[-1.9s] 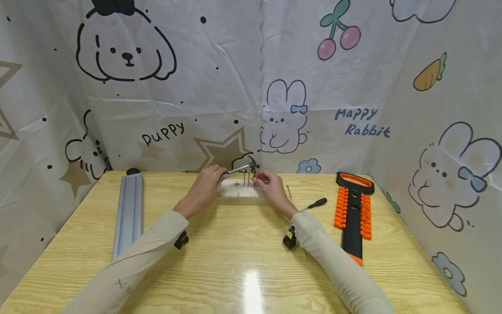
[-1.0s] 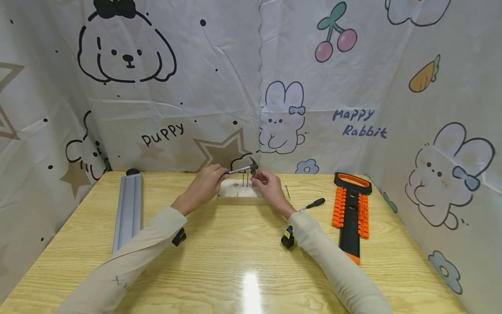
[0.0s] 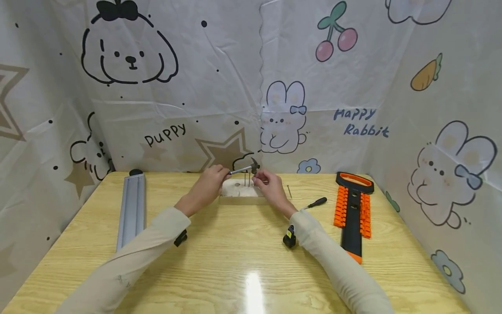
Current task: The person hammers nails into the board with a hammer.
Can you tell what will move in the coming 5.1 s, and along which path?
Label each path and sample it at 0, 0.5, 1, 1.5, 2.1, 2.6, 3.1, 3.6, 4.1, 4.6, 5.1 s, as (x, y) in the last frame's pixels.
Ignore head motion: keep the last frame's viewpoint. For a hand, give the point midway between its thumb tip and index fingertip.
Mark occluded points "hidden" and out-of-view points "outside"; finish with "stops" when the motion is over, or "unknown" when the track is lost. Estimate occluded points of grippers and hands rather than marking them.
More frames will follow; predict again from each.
small claw hammer: (239, 170) (239, 170) (237, 172) (236, 173) (237, 172) (232, 170) (230, 160) (227, 160) (232, 168) (238, 168) (241, 166)
thin metal nail: (289, 192) (289, 192) (289, 192) (289, 192) (289, 192) (289, 189) (286, 175) (265, 176) (261, 179) stops
right hand: (253, 178) (253, 178) (262, 174) (275, 172) (289, 185) (292, 190) (285, 171) (264, 172) (260, 177) stops

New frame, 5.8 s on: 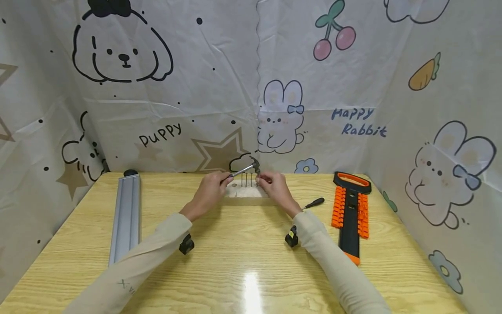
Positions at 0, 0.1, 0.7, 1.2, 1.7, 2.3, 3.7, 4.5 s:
small claw hammer: (240, 172) (240, 172) (242, 171) (243, 170) (242, 169) (244, 158) (243, 170) (242, 168)
left hand: (233, 179) (233, 179) (233, 171) (235, 173) (234, 174) (236, 167) (234, 175) (233, 175)

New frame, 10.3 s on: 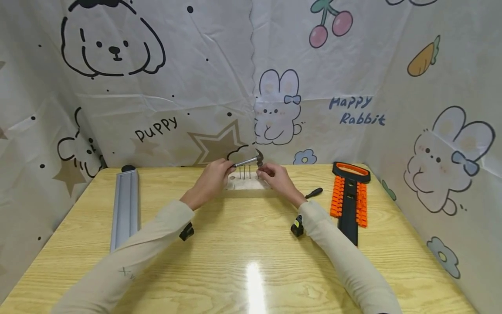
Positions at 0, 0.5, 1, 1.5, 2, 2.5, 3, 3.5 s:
small claw hammer: (243, 163) (243, 148) (244, 166) (243, 148) (242, 165) (243, 161) (218, 163) (200, 176)
left hand: (235, 169) (236, 159) (237, 172) (235, 162) (233, 173) (236, 169) (221, 165) (204, 177)

